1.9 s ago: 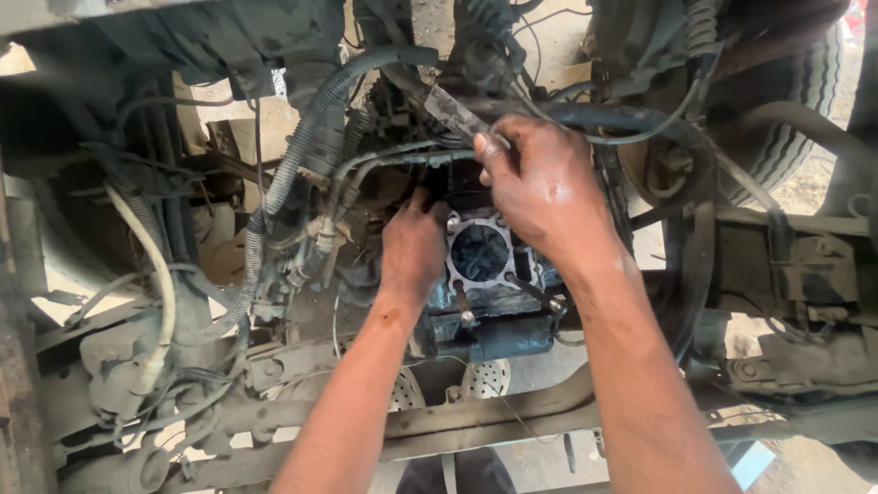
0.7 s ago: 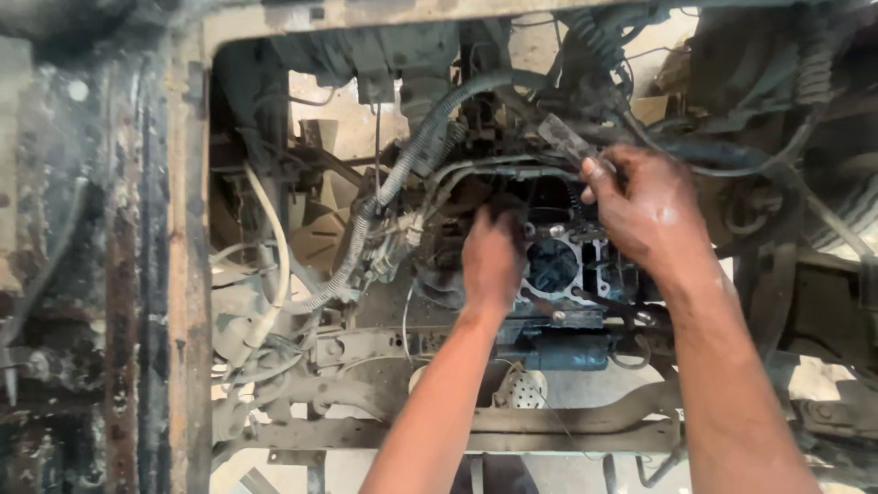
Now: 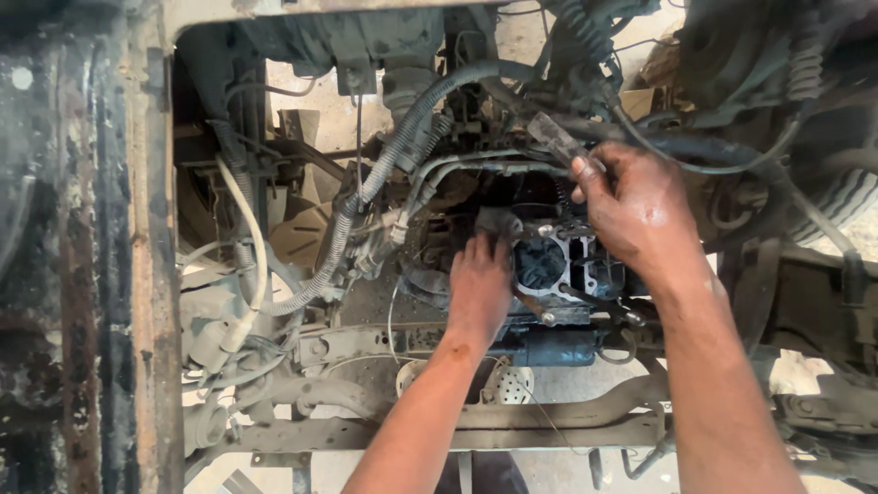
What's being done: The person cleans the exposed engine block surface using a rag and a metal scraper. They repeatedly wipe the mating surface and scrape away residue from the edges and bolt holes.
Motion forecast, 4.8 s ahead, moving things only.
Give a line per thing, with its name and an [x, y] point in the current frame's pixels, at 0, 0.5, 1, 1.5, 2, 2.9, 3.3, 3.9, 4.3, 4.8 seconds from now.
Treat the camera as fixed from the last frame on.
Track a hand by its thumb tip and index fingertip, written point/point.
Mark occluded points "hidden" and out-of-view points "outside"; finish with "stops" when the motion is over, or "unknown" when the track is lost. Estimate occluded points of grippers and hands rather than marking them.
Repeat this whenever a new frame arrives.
flat metal scraper: [567, 145] [561, 145] [559, 147] [560, 142] [562, 145] [590, 123] [640, 165] [680, 120] [683, 114] [614, 236]
dark grey rag: [494, 231] [488, 242] [490, 252] [483, 268] [521, 307] [529, 329] [535, 323] [532, 334] [542, 323] [545, 301]
left hand: [503, 270]/[501, 237] [497, 276]/[502, 241] [500, 306]/[505, 281] [493, 309]/[499, 287] [517, 331]/[526, 294] [592, 324]/[573, 308] [614, 318]/[603, 278] [589, 335]/[597, 320] [580, 341]/[576, 330] [550, 298]/[543, 290]
right hand: [575, 163]/[581, 177] [575, 165]/[582, 179] [575, 163]/[582, 178] [577, 160]/[582, 176] [577, 160]/[584, 172] [602, 148]/[591, 161] [657, 178]/[659, 185] [695, 145]/[697, 157] [700, 143]/[704, 156] [620, 267]/[617, 263]

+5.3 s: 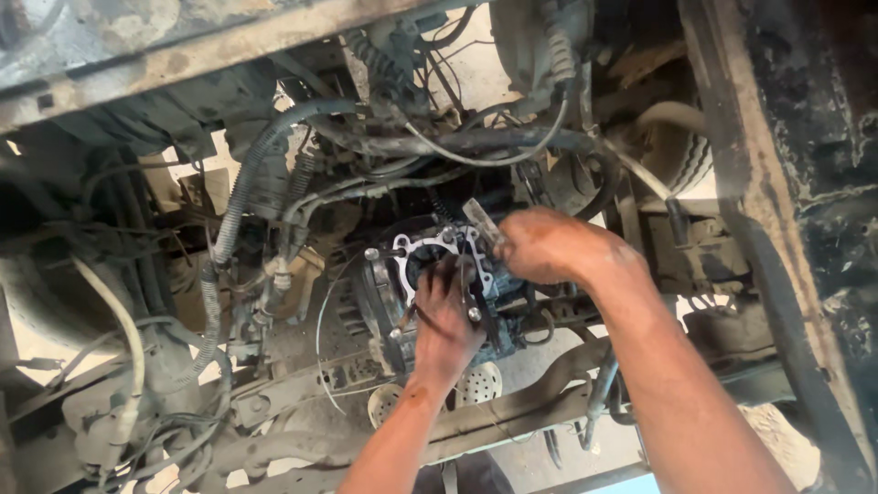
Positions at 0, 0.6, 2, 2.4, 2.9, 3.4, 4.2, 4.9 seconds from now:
flat metal scraper: [488, 229] [499, 222] [487, 200] [487, 205] [489, 205] [489, 209] [485, 215] [485, 216]
dark grey rag: [460, 288] [456, 284] [464, 275] [460, 277] [425, 459] [403, 233] stops
left hand: [474, 319]/[466, 266] [455, 306]/[456, 264] [463, 297]/[479, 268] [473, 309]/[473, 266] [430, 373]/[424, 374] [374, 257]/[409, 232] [379, 251]/[413, 234] [391, 274]/[407, 230]
right hand: [507, 252]/[516, 255] [503, 245]/[517, 242] [499, 224]/[511, 225] [500, 229]/[511, 225] [501, 230]/[517, 235] stops

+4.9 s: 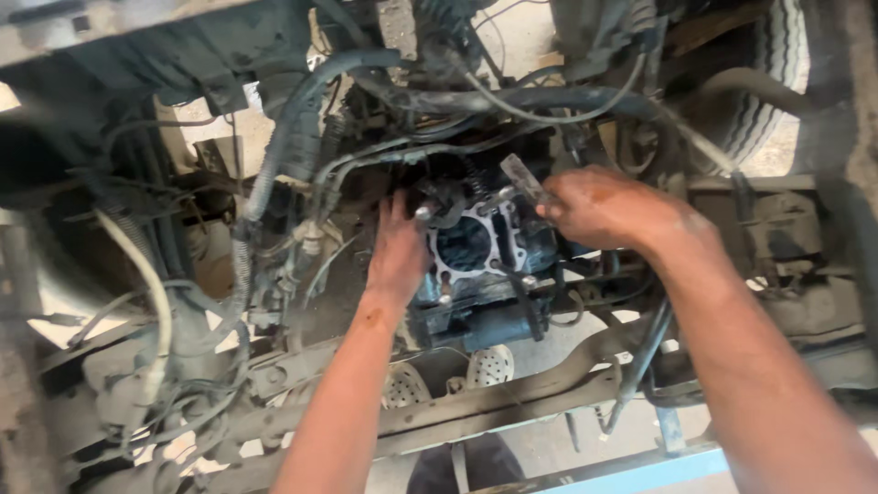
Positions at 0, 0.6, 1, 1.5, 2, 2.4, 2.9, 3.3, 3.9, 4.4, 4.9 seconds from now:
flat metal scraper: [530, 187] [519, 184] [520, 187] [515, 191] [516, 192] [458, 195] [463, 199] [460, 190] [456, 195] [440, 185] [444, 174]
dark grey rag: [434, 206] [421, 213] [401, 245] [411, 207] [407, 211] [409, 217] [406, 233] [411, 235] [426, 256] [434, 251] [414, 246]
left hand: [415, 248]/[435, 204] [413, 252]/[415, 210] [402, 274]/[390, 241] [415, 245]/[430, 198] [402, 219]/[401, 207] [412, 220]/[420, 192] [418, 232]/[429, 196] [413, 233]/[429, 190] [430, 247]/[429, 205] [444, 245]/[435, 239] [417, 252]/[389, 236]
right hand: [545, 203]/[555, 211] [533, 205]/[544, 206] [547, 205]/[548, 215] [540, 210]/[539, 213] [546, 197]/[526, 193] [496, 200]/[462, 176] [483, 201]/[470, 191] [467, 202]/[463, 195] [463, 202]/[463, 188] [438, 202]/[448, 191] [437, 184]/[446, 160]

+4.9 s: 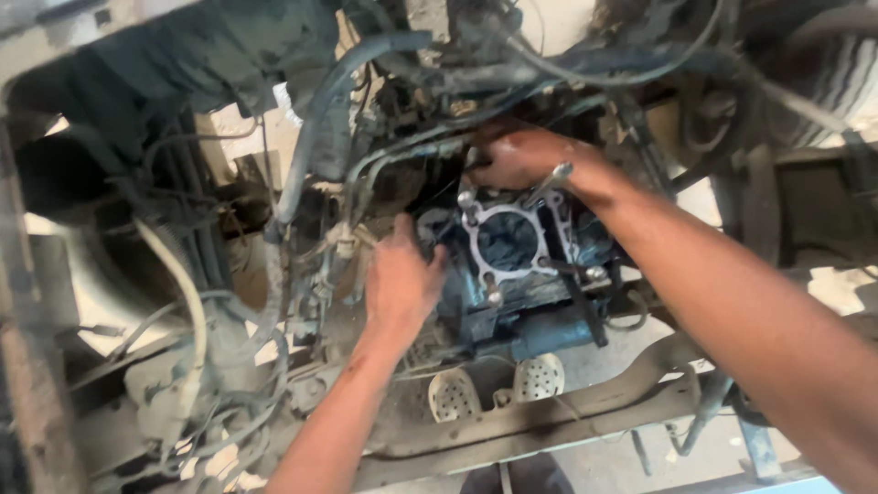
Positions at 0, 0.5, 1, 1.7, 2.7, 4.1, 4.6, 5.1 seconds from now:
flat metal scraper: [471, 167] [490, 173] [502, 167] [485, 184] [488, 189] [482, 165] [477, 180] [484, 182]
dark grey rag: [439, 240] [440, 249] [441, 241] [454, 198] [456, 207] [459, 242] [440, 232] [435, 225]
left hand: [442, 246]/[414, 230] [449, 229]/[469, 193] [448, 207]/[472, 189] [460, 208]/[437, 178] [451, 222]/[465, 188] [454, 260]/[450, 235] [433, 229]/[440, 209] [438, 217]/[440, 196]
right hand: [463, 177]/[473, 153] [492, 181]/[493, 177] [496, 176]/[500, 183] [499, 192]/[503, 184] [492, 180]/[501, 176] [474, 177]/[482, 170] [485, 188]/[488, 179] [480, 185]/[491, 185]

